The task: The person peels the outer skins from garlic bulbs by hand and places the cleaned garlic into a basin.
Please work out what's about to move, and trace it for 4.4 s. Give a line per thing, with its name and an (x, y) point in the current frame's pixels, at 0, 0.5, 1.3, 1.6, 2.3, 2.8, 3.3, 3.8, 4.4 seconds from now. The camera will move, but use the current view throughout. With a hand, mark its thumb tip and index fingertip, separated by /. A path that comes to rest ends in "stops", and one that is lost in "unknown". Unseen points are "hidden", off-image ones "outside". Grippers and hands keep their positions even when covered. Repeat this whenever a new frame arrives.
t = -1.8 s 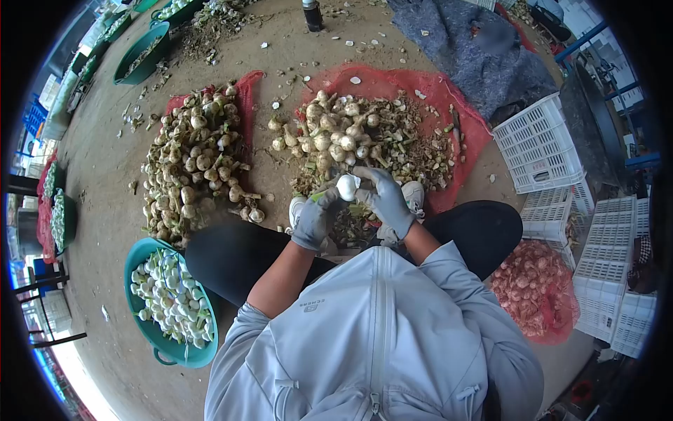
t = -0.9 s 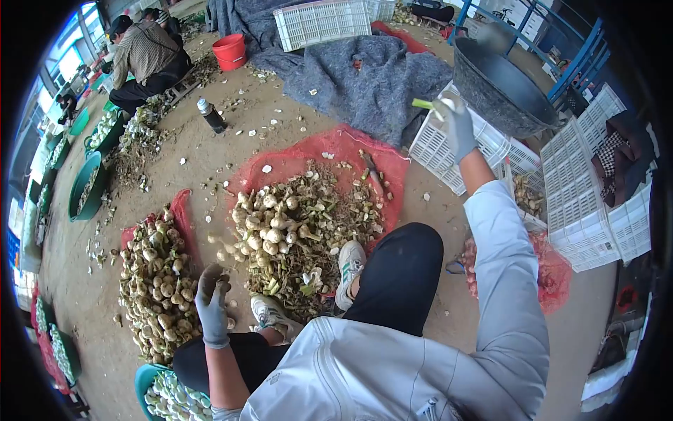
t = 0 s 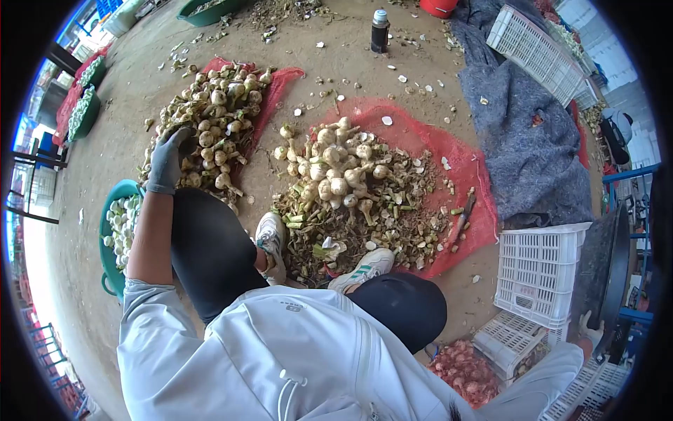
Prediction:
black plastic basin: (604, 274) (608, 265) (431, 101) (420, 117) stops
peeled garlic bulb with green stem: (596, 274) (607, 283) (435, 114) (401, 85) (414, 93) stops
small knife with white strap: hidden hidden (126, 292) (126, 292) (126, 292) (123, 292) (137, 310) (89, 225) (301, 250)
left hand: (183, 129)/(190, 126) (238, 127)/(245, 115) (255, 153)/(260, 135) (257, 139)/(260, 130) (148, 201)/(145, 198) (134, 282)/(131, 274) (138, 283)/(139, 282) (93, 225)/(93, 215) (268, 219)/(314, 227)
right hand: (601, 321)/(587, 319) (591, 329)/(588, 319) (466, 152)/(463, 151) (447, 177)/(440, 175) (391, 209)/(386, 206) (362, 224)/(362, 223) (362, 228)/(365, 226) (258, 202)/(263, 195) (328, 224)/(323, 214)

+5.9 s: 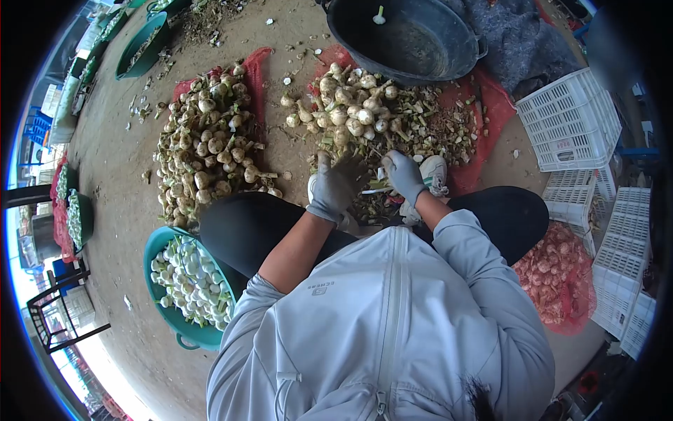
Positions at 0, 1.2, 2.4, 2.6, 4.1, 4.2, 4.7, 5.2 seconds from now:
small knife with white strap: (381, 183) (382, 166) hidden hidden (401, 181) (402, 184) (407, 174) (412, 173)
left hand: (319, 152)/(355, 151) (342, 155)/(361, 154) (375, 188)/(377, 189) (377, 190)/(379, 187) (368, 179)/(363, 178) (376, 193)/(369, 179) (376, 182)/(373, 167) (345, 154)/(343, 136)
right hand: (385, 159)/(386, 159) (381, 167)/(378, 166) (392, 186)/(393, 187) (390, 185)/(391, 186) (407, 176)/(401, 176) (407, 174)/(402, 172) (404, 168)/(400, 162) (419, 159)/(417, 157)

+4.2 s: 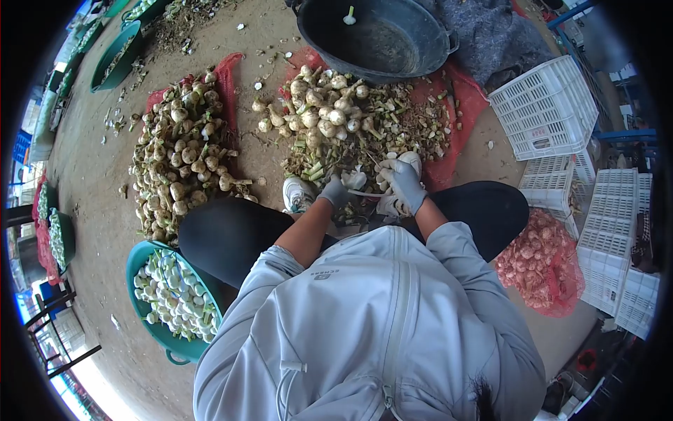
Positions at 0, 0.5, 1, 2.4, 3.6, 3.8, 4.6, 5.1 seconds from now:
small knife with white strap: (376, 181) (380, 175) (389, 176) (433, 222) (546, 212) (546, 220) (540, 291) (536, 159)
left hand: (351, 193)/(343, 180) (351, 181)/(346, 167) (318, 156)/(314, 137) (330, 176)/(328, 162) (340, 181)/(337, 169) (343, 180)/(339, 168) (345, 169)/(342, 152) (308, 140)/(304, 117)
right hand: (381, 172)/(376, 170) (378, 166)/(374, 161) (393, 156)/(391, 155) (446, 211)/(448, 215) (558, 211)/(557, 212) (558, 216)/(557, 219) (560, 265)/(558, 267) (534, 135)/(528, 126)

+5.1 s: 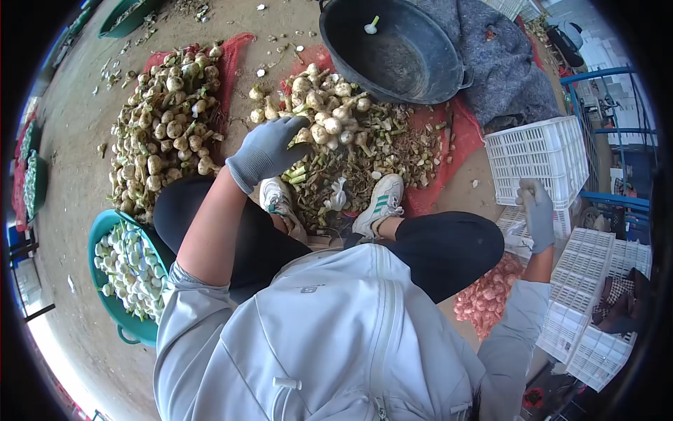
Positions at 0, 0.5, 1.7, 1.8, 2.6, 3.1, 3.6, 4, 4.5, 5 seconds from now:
small knife with white strap: (522, 216) (341, 169) (358, 205) (353, 204) (356, 196) (354, 200) (367, 189) (390, 177) (368, 184) (373, 180)
small garlic bulb: hidden hidden (342, 169) (340, 167) (336, 157) (332, 161) (350, 157) (347, 152) (346, 164) (344, 164)
left hand: (303, 149)/(304, 123) (296, 130)/(294, 109) (344, 199)/(348, 169) (342, 195)/(345, 166) (340, 172)/(342, 151) (328, 174)/(326, 161) (331, 168)/(332, 161) (332, 169)/(333, 157) (336, 183)/(339, 173) (328, 177)/(331, 172)
right hand: (525, 193)/(522, 183) (328, 131)/(343, 122) (357, 175)/(358, 179) (352, 172)/(352, 176) (355, 158)/(353, 159) (349, 173)/(345, 168) (376, 162)/(375, 163) (381, 172)/(386, 159) (360, 179)/(364, 177) (370, 172)/(374, 162)

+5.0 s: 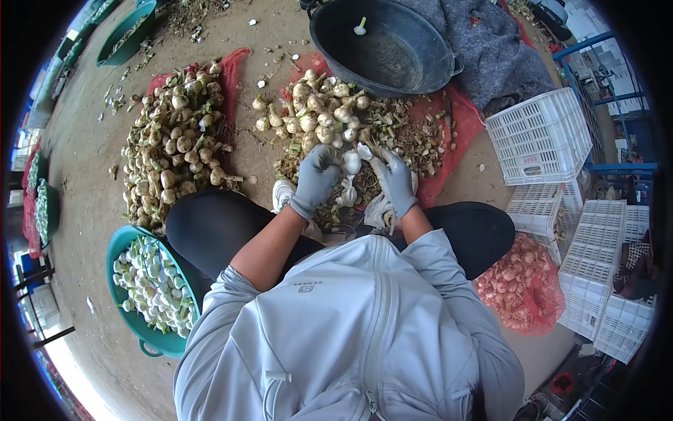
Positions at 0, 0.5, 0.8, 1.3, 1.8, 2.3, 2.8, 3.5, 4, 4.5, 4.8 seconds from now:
small knife with white strap: (379, 168) (373, 174) (381, 159) (387, 172) (379, 171) (378, 169) (415, 172) (370, 149) (414, 189) (386, 194) (370, 197)
small garlic bulb: (351, 162) (350, 172) (349, 171) (351, 172) (353, 176) (390, 119) (409, 51) stops
large garlic bulb with stem: hidden hidden hidden hidden hidden hidden (328, 136) (342, 146) (363, 166) (355, 161) (354, 164)
left hand: (335, 169)/(337, 163) (342, 175)/(345, 173) (338, 174)/(343, 168) (341, 174)/(345, 172) (341, 174)/(344, 172) (326, 146)/(321, 132) (322, 148)/(312, 128) (350, 154)/(338, 136) (377, 175)/(369, 153) (350, 161)/(353, 152) (334, 149)/(359, 156)
right hand: (375, 161)/(377, 151) (371, 169)/(374, 168) (381, 167)/(382, 157) (382, 167)/(386, 168) (376, 170)/(383, 170) (393, 107)/(379, 114) (413, 142)/(406, 137) (378, 150)/(373, 147) (385, 153)/(386, 158) (374, 151)/(371, 156) (359, 149)/(356, 147)

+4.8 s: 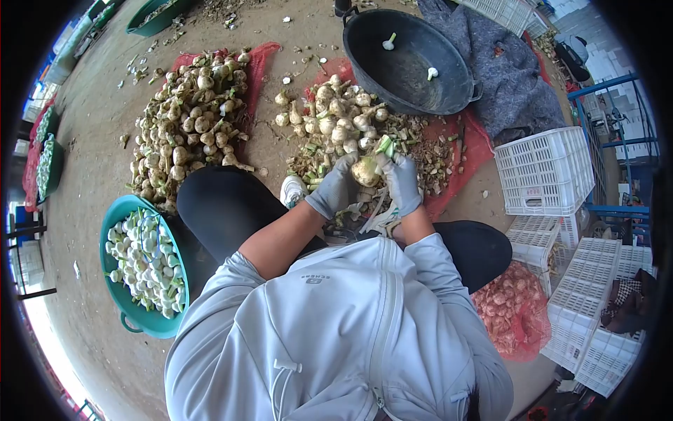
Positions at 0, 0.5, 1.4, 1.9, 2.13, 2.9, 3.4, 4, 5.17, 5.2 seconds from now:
small knife with white strap: (381, 202) (360, 205) (377, 177) (381, 204) (382, 180) (368, 195) (369, 186) (376, 185) (373, 200) (371, 200)
large garlic bulb with stem: (367, 171) (351, 162) (359, 169) (369, 174) (362, 170) (408, 90) (436, 64) stops
garlic bulb with stem: hidden hidden hidden hidden hidden hidden (337, 96) (368, 145) (354, 166) (353, 166)
left hand: (355, 151)/(377, 162) (368, 172)/(349, 156) (368, 185)/(358, 151) (367, 184)/(366, 153) (351, 158)/(367, 158) (397, 81)/(394, 78) (345, 113)/(347, 106) (374, 158)/(369, 133) (346, 150)/(367, 159) (342, 147)/(366, 158)
right hand: (377, 155)/(374, 153) (369, 170)/(364, 174) (378, 174)/(382, 174) (386, 159)/(381, 160) (383, 163)/(389, 161) (379, 178)/(380, 177) (373, 178)/(372, 175) (377, 152)/(372, 152) (374, 163)/(370, 157) (374, 163)/(369, 157)

